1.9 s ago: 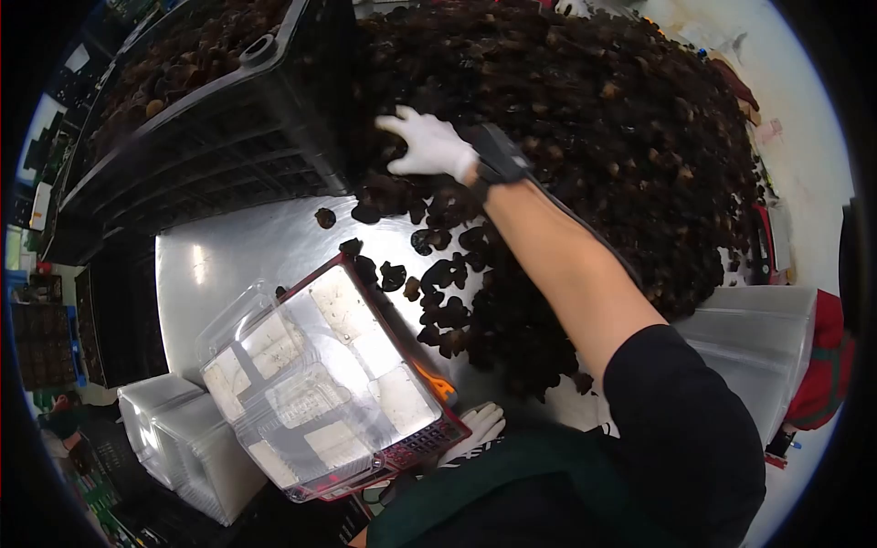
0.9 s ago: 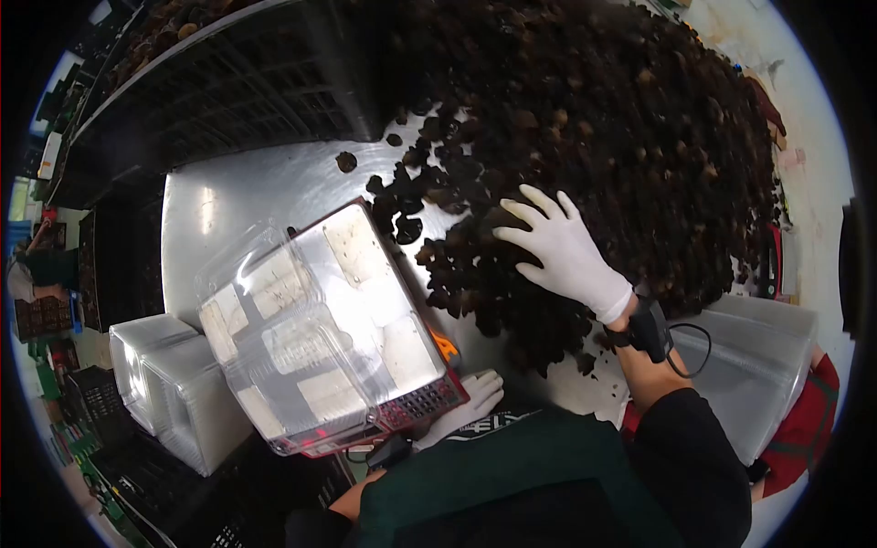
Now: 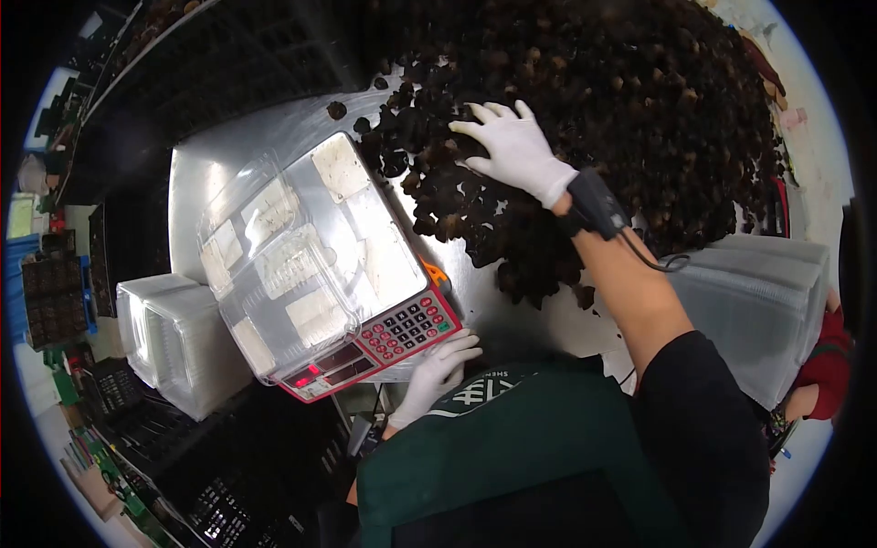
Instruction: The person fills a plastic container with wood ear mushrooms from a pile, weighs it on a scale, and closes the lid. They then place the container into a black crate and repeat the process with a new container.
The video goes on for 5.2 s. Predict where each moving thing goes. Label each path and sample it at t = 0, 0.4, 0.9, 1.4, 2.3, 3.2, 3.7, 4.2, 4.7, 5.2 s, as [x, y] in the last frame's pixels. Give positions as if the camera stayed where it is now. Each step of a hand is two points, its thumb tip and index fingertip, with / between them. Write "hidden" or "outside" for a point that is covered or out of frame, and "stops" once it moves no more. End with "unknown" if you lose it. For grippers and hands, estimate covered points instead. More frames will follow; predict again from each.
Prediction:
small handful of wood ear mushrooms: hidden hidden hidden hidden [574, 240] [460, 170] [289, 279] [332, 282] stops
left hand: [456, 362]/[477, 349] [437, 370]/[446, 356] [450, 376]/[464, 362] [455, 373]/[472, 359] [441, 381]/[458, 364] [276, 334]/[249, 303] [288, 322]/[257, 286] [276, 273]/[250, 252] [253, 286]/[245, 281] [401, 350]/[402, 315]
right hand: [474, 157]/[457, 125] [564, 222]/[551, 181] [541, 309]/[539, 272] [567, 167]/[566, 150] [563, 246]/[572, 234] [436, 132]/[405, 159] [301, 296]/[283, 291] [401, 195]/[381, 188] [390, 234]/[394, 212] [444, 339]/[425, 303]

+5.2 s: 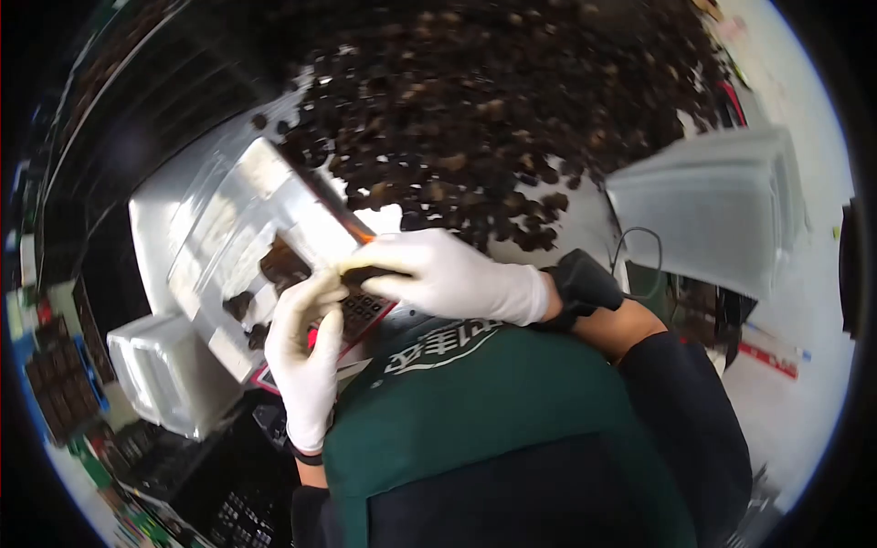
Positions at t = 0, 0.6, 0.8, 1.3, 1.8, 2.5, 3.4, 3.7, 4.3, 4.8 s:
handful of wood ear mushrooms: hidden hidden hidden hidden [485, 116] [303, 145] [272, 261] stops
handful of wood ear mushrooms: hidden hidden hidden hidden hidden hidden hidden hidden [433, 100] [410, 107]
left hand: [337, 313]/[328, 279] [283, 290]/[263, 244] [280, 314]/[242, 280] [301, 304]/[258, 275] [293, 318]/[260, 299] [245, 331]/[210, 313] [287, 297]/[230, 256] [280, 288]/[244, 252] [253, 310]/[218, 279] [247, 323]/[214, 297]
right hand: [370, 291]/[343, 261] [517, 222]/[520, 168] [482, 185]/[474, 161] [426, 151]/[401, 114] [446, 103]/[447, 98] [242, 137]/[229, 155] [450, 139]/[450, 90] [417, 138]/[415, 83] [430, 104]/[422, 82] [410, 98]/[406, 96]

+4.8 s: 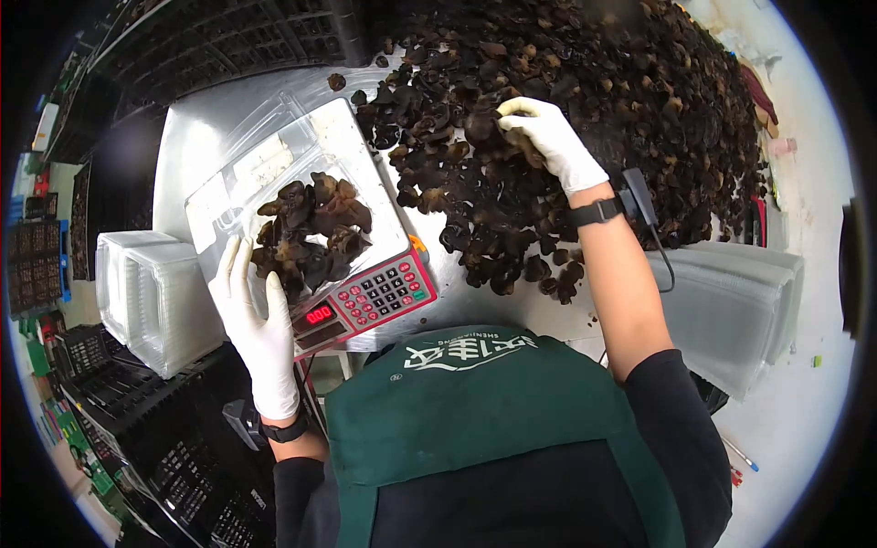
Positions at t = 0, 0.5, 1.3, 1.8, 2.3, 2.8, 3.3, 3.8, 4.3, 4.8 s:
handful of wood ear mushrooms: [499, 132] [418, 154] [280, 243] [303, 236] [311, 226] stops
large tan mushroom piece: hidden hidden hidden hidden hidden hidden hidden [299, 238] [532, 265] hidden
left hand: [270, 278]/[247, 239] [267, 262]/[235, 219] [247, 273]/[227, 249] [277, 285]/[266, 270] [273, 256]/[268, 238] [243, 265]/[232, 242] [303, 265]/[322, 229] [284, 266]/[274, 257] [234, 138]/[234, 116] [240, 145]/[243, 131]
right hand: [501, 123]/[498, 120] [419, 128]/[407, 123] [313, 182]/[268, 167] [297, 260]/[288, 237] [322, 188]/[316, 176] [340, 228]/[338, 216] [321, 177]/[308, 156] [326, 181]/[309, 159] [522, 266]/[527, 252] [594, 346]/[601, 331]

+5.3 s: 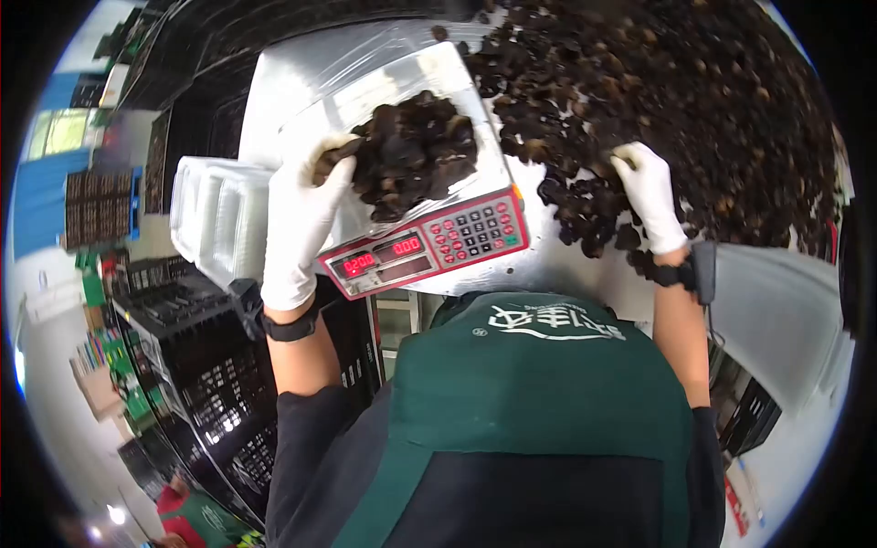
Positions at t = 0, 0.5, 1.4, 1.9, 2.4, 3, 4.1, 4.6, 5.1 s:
clear plastic clamshell container: [403, 137] [403, 137] [403, 137] [403, 137] [417, 137] [399, 153] [409, 143] [413, 149] [418, 156]
handful of wood ear mushrooms: [417, 151] [417, 151] [417, 151] [417, 151] [417, 151] [417, 151] [397, 140] [400, 150] [407, 155]
small brown mushroom piece: [333, 159] [354, 165] [366, 139] [366, 139] [366, 139] [366, 139] hidden hidden hidden
dark brown mushroom piece: hidden hidden hidden [431, 109] [594, 117] hidden hidden hidden hidden
left hand: [348, 160]/[350, 143] [373, 170]/[366, 153] [282, 151]/[268, 129] [304, 120]/[292, 101] [294, 102]/[270, 87] [277, 196]/[279, 146] [360, 218]/[331, 181] [359, 228]/[327, 182] [373, 236]/[324, 186]
right hand: [614, 159]/[616, 154] [603, 159]/[605, 151] [600, 121]/[586, 93] [427, 113]/[423, 92] [592, 76]/[562, 84] [519, 136]/[506, 145] [470, 131]/[461, 126] [481, 139]/[475, 135] [489, 153]/[481, 145]

